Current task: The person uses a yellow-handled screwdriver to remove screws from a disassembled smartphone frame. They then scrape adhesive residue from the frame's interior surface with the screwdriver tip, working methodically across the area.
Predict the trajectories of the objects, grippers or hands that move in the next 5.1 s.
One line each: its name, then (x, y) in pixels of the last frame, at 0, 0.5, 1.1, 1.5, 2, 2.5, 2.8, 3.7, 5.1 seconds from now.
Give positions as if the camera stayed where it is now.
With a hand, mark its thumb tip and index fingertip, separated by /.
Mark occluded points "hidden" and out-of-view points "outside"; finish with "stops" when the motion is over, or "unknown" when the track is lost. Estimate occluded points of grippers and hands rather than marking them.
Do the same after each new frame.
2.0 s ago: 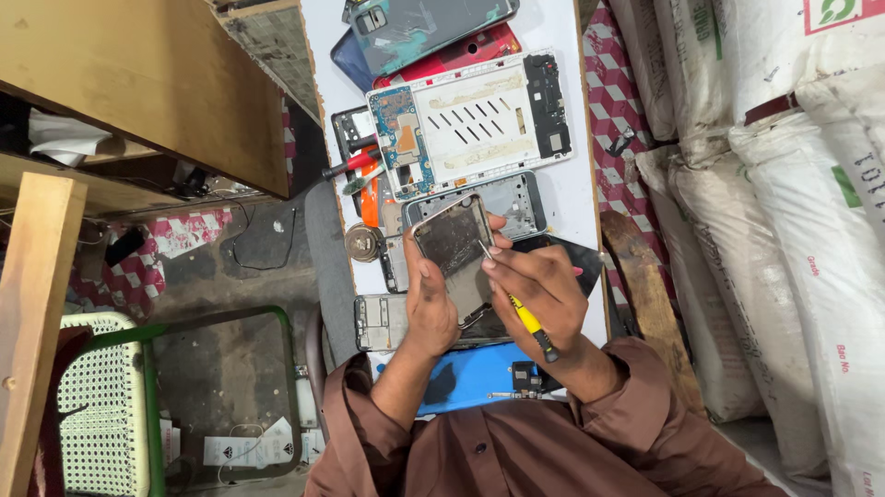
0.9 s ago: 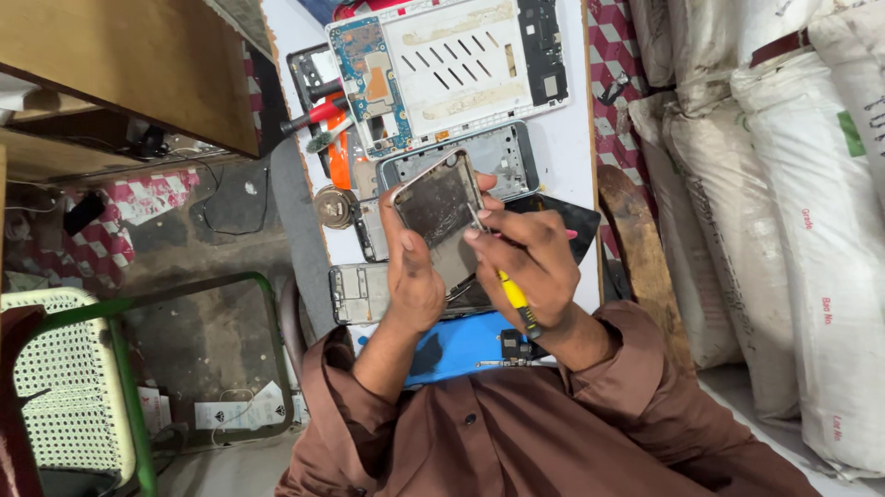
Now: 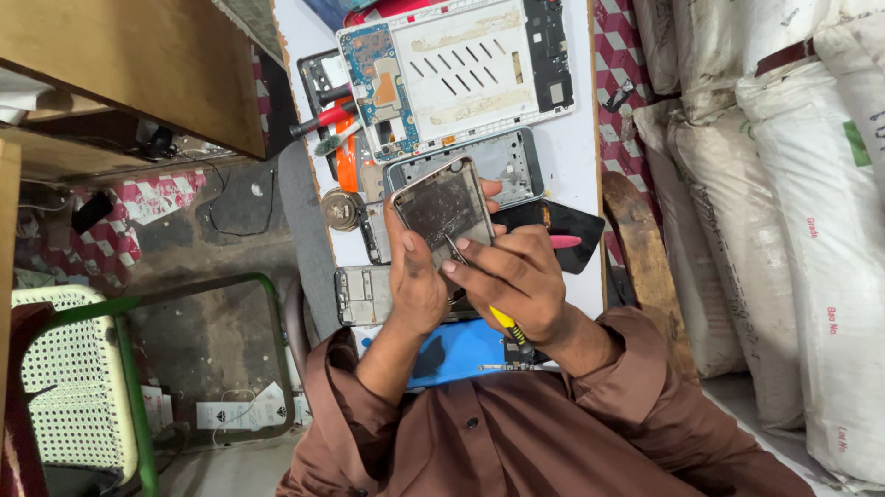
left hand: (406, 241)/(432, 176) (402, 238)/(438, 180) (404, 238)/(438, 177) (405, 239)/(438, 179) (403, 239)/(439, 178) (398, 240)/(427, 169) (396, 239)/(430, 173) (386, 258)/(432, 179) (388, 265)/(429, 165)
right hand: (463, 275)/(450, 265) (476, 265)/(459, 255) (473, 265)/(459, 258) (480, 258)/(464, 247) (471, 265)/(458, 251) (482, 264)/(465, 249) (480, 264)/(466, 252) (474, 253)/(457, 244) (462, 269)/(450, 255)

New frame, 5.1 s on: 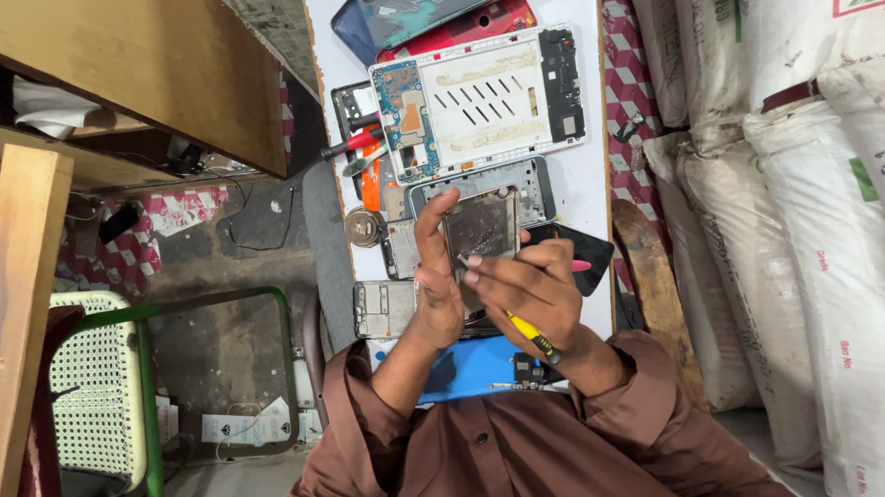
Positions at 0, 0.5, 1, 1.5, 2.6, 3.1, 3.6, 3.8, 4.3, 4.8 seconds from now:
yellow-handled screwdriver: (520, 323) (519, 324) (524, 317) (522, 321) (722, 196) (729, 198) (712, 192) (676, 189) (689, 216) (587, 296)
left hand: (415, 283)/(454, 192) (410, 282)/(449, 185) (405, 285)/(449, 180) (398, 274)/(440, 176) (394, 269)/(431, 178) (398, 266)/(434, 178) (391, 271)/(429, 179) (392, 267)/(434, 174) (396, 271)/(440, 178) (404, 279)/(444, 179)
right hand: (480, 290)/(471, 276) (476, 289)/(469, 282) (474, 287)/(470, 277) (476, 301)/(469, 292) (720, 172)/(689, 167) (728, 171)/(691, 145) (697, 152)/(671, 150) (651, 165)/(655, 204) (668, 164)/(642, 173) (538, 263)/(547, 246)

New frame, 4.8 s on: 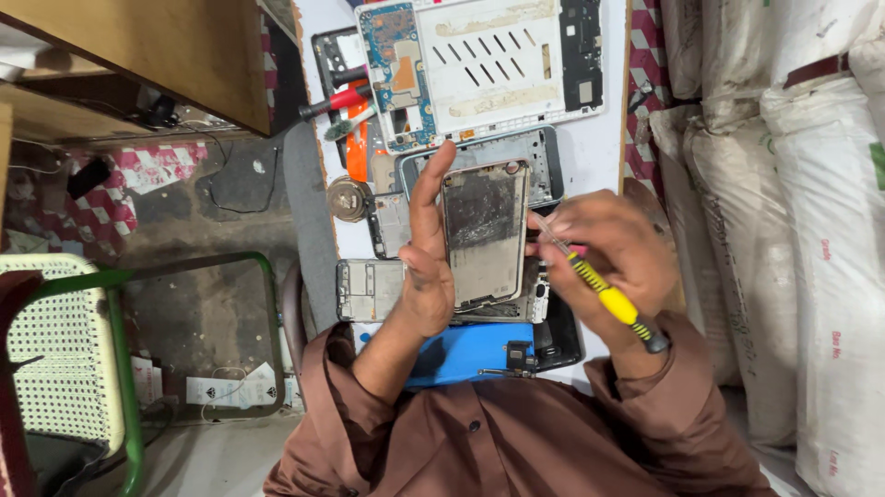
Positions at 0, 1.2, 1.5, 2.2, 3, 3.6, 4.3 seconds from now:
smartphone frame with dark and silver interior: (484, 235) (517, 253) (520, 253) (523, 258) (514, 262) stops
yellow-handled screwdriver: (603, 289) (586, 274) (590, 268) (584, 266) (573, 262) (578, 264) (580, 257)
left hand: (399, 262)/(449, 147) (494, 251)/(497, 166) (496, 239)/(500, 165) (501, 242)/(507, 171) (505, 240)/(512, 176) stops
right hand: (550, 248)/(563, 230) (517, 231)/(545, 220) (522, 217)/(545, 220) (522, 214)/(540, 214) (523, 208)/(529, 208) stops

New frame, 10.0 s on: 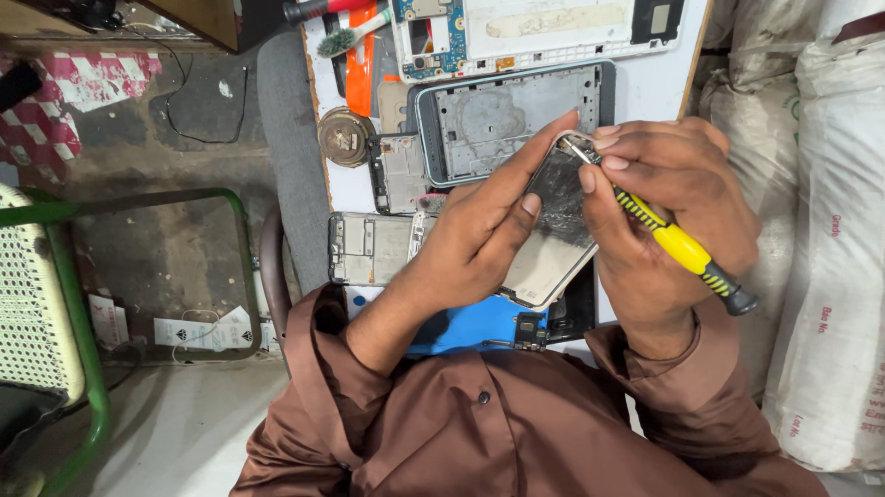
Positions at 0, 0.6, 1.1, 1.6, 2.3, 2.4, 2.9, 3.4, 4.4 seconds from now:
yellow-handled screwdriver: (662, 231) (655, 228) (657, 228) (669, 225) (656, 229) (667, 228) (654, 235) (641, 238) (642, 233)
right hand: (582, 161)/(618, 169) (573, 166)/(602, 167) (559, 192)/(586, 187) (583, 171)/(610, 165) (574, 166)/(597, 174) (579, 171)/(607, 176) (576, 162)/(604, 167) (567, 171)/(593, 172) (565, 166)/(593, 170)

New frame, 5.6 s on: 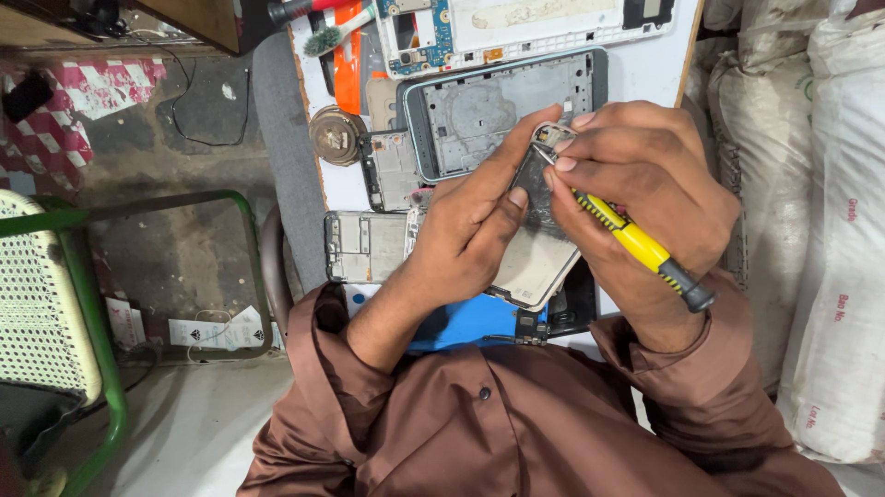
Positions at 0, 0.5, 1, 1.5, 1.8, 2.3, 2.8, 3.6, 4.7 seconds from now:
yellow-handled screwdriver: (624, 232) (629, 234) (622, 235) (641, 230) (624, 232) (702, 206) (778, 159) (791, 123) (769, 137)
left hand: (522, 196)/(534, 117) (525, 194)/(538, 119) (521, 193)/(535, 115) (529, 189)/(542, 119) (526, 191)/(538, 120) (521, 192)/(539, 119) (517, 191)/(538, 117) (509, 182)/(521, 111) (511, 183)/(523, 112)
right hand: (545, 167)/(571, 167) (553, 175)/(568, 169) (539, 170)/(563, 167) (548, 174)/(573, 163) (545, 169)/(569, 165) (580, 200)/(619, 162) outside/(698, 146) outside/(730, 66) outside/(686, 60)

